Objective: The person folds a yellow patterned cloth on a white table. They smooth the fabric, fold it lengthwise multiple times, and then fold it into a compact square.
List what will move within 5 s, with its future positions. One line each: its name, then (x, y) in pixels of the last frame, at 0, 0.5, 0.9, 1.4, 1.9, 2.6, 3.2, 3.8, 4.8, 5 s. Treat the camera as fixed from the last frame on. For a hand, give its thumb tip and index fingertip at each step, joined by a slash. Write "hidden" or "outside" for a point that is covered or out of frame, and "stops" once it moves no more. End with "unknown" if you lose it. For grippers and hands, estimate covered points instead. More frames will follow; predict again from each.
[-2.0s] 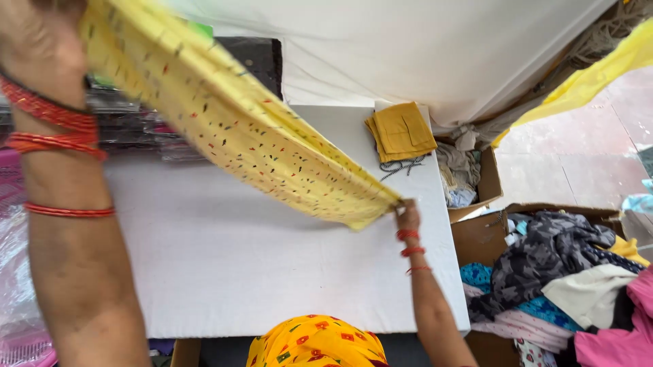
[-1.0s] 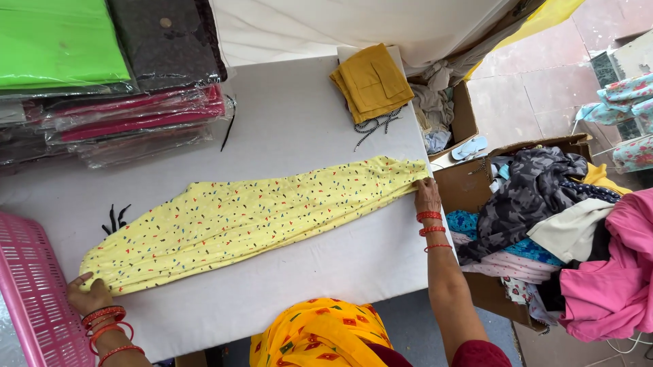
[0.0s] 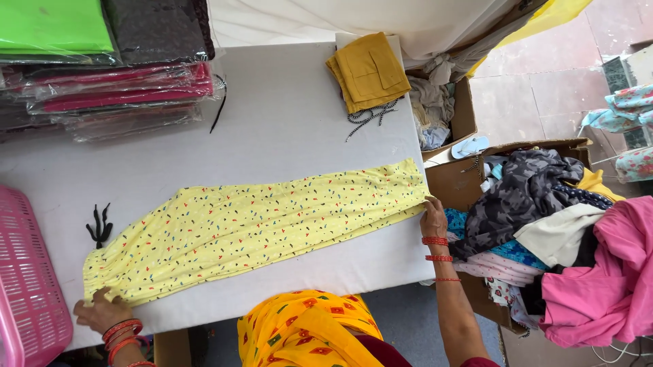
yellow patterned pants: (250, 226) (251, 229) (235, 216) (250, 220) (221, 206) (230, 214) (228, 213) (234, 221) (224, 216) (219, 213)
left hand: (118, 300)/(110, 291) (194, 279)/(183, 262) (166, 304)/(139, 302) (101, 237)/(98, 233) (71, 182)/(36, 155) (134, 283)/(101, 295) (139, 305)/(124, 295) (126, 320)/(111, 311) (262, 257)/(242, 238) (256, 258)/(230, 240)
right hand: (425, 210)/(421, 203) (367, 98)/(363, 100) (353, 137)/(355, 127) (374, 170)/(374, 156) (314, 125)/(316, 94) (387, 151)/(403, 139) (431, 196)/(442, 206) (433, 209)/(442, 215) (345, 206)/(352, 183) (391, 178)/(402, 159)

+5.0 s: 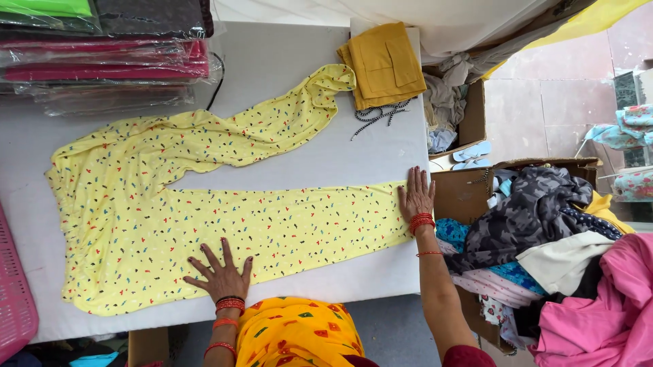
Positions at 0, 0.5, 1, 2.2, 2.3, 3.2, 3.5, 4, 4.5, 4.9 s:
yellow patterned pants: (214, 209) (217, 206) (220, 205) (219, 210) (219, 210) (229, 209) (224, 209) (219, 203) (225, 203) (215, 205)
left hand: (251, 259)/(224, 238) (265, 232)/(246, 214) (278, 208)/(261, 187) (281, 265)/(261, 243) (282, 265)/(262, 242) (278, 275)/(260, 252) (254, 262)/(238, 253) (176, 236)/(145, 227) (110, 242)/(94, 236) (94, 242)/(72, 227)
right hand: (399, 186)/(413, 167) (403, 177)/(418, 167) (410, 174)/(421, 173) (423, 221)/(435, 230) (427, 220)/(439, 227) (410, 192)/(425, 174) (410, 189)/(434, 176) (350, 200)/(371, 187) stops

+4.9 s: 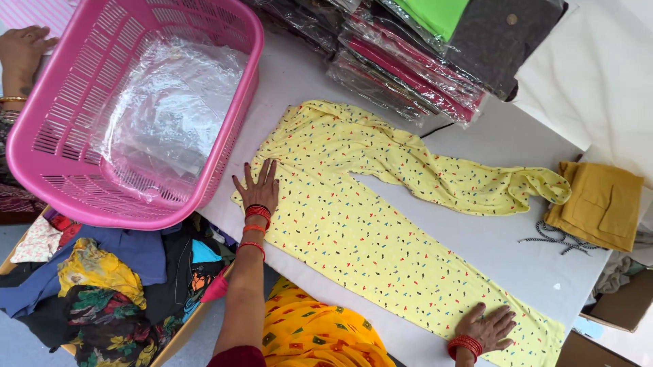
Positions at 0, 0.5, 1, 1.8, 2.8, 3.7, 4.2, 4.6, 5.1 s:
yellow patterned pants: (372, 219) (375, 221) (372, 219) (371, 235) (369, 222) (363, 218) (372, 224) (379, 223) (365, 220)
left hand: (276, 182)/(274, 161) (297, 211)/(297, 188) (323, 240)/(320, 213) (363, 229)/(368, 204) (381, 225)/(385, 203) (356, 276)/(347, 246) (337, 248)/(328, 227) (319, 158)/(325, 138) (322, 115)/(326, 110)
right hand: (486, 305)/(513, 309) (488, 310)/(516, 314) (486, 310)/(515, 312) (487, 316)/(515, 319) (534, 318)/(560, 309) (520, 359)/outside (555, 346)/(585, 361) (565, 206)/(586, 209) (577, 198)/(582, 198)

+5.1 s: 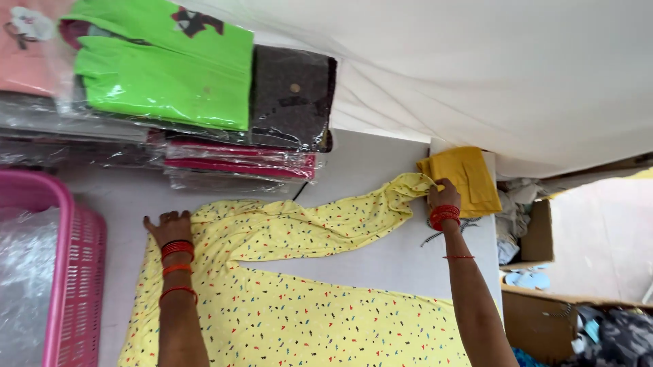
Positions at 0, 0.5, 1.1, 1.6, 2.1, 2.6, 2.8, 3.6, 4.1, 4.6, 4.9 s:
yellow patterned pants: (281, 291) (292, 287) (295, 317) (310, 313) (318, 319) (301, 323) stops
left hand: (181, 222)/(184, 213) (142, 274)/(145, 266) (157, 354)/(164, 348) (163, 331)/(150, 347) (138, 337)/(123, 342) outside outside/(150, 366) (265, 303)/(273, 291) (264, 305)/(263, 296) (266, 285)/(256, 282) (263, 282)/(260, 277)
right hand: (433, 186)/(437, 184) (501, 207)/(508, 199) (496, 333)/(494, 325) (482, 310)/(490, 307) (498, 311)/(503, 305) (497, 362)/(500, 356) (497, 360)/(503, 353) (477, 319)/(478, 303) (478, 318)/(483, 312) (494, 313)/(492, 308) (493, 311)/(493, 304)

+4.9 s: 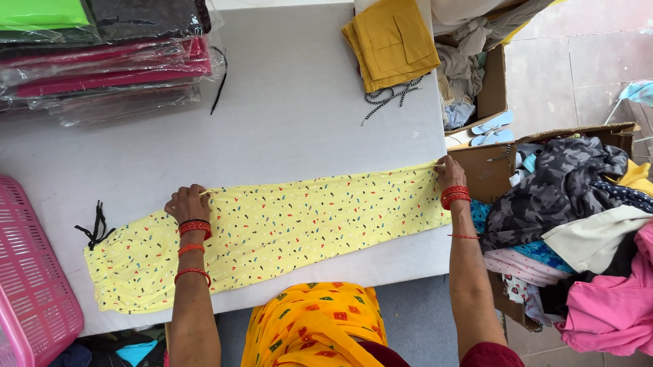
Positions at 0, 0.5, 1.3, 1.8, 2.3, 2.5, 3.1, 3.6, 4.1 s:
left hand: (208, 197)/(203, 194) (287, 235)/(273, 214) (312, 242)/(300, 217) (277, 230)/(256, 208) (247, 222)/(242, 201) (217, 205)/(217, 185) (181, 178)/(180, 158) (170, 233)/(150, 213) (160, 226)/(134, 207)
right hand: (441, 168)/(441, 161) (342, 218)/(345, 192) (342, 218)/(358, 191) (435, 201)/(462, 191) (338, 218)/(356, 195) stops

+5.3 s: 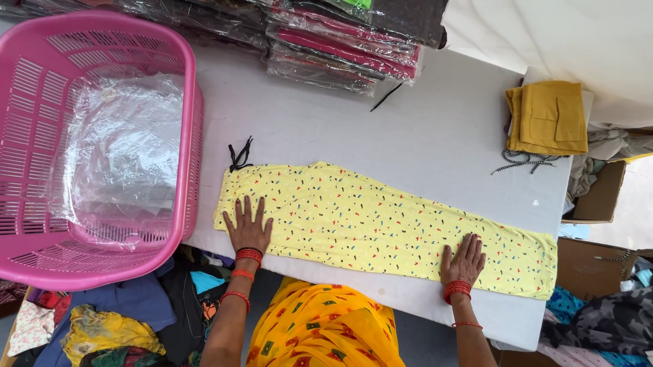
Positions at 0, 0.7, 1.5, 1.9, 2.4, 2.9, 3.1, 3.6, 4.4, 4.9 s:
yellow patterned pants: (377, 226) (375, 232) (367, 232) (367, 232) (368, 229) (375, 231) (374, 230) (377, 227) (361, 226) (362, 229)
left hand: (275, 221)/(267, 199) (315, 224)/(302, 180) (316, 226)/(305, 182) (317, 216)/(311, 180) (400, 244)/(404, 220) (401, 231)/(399, 209) (400, 233)/(398, 210) (400, 232)/(395, 208) (312, 258)/(308, 234) (238, 226)/(230, 233)
right hand: (447, 246)/(471, 233) (330, 177)/(341, 162) (412, 231)/(411, 229) unknown

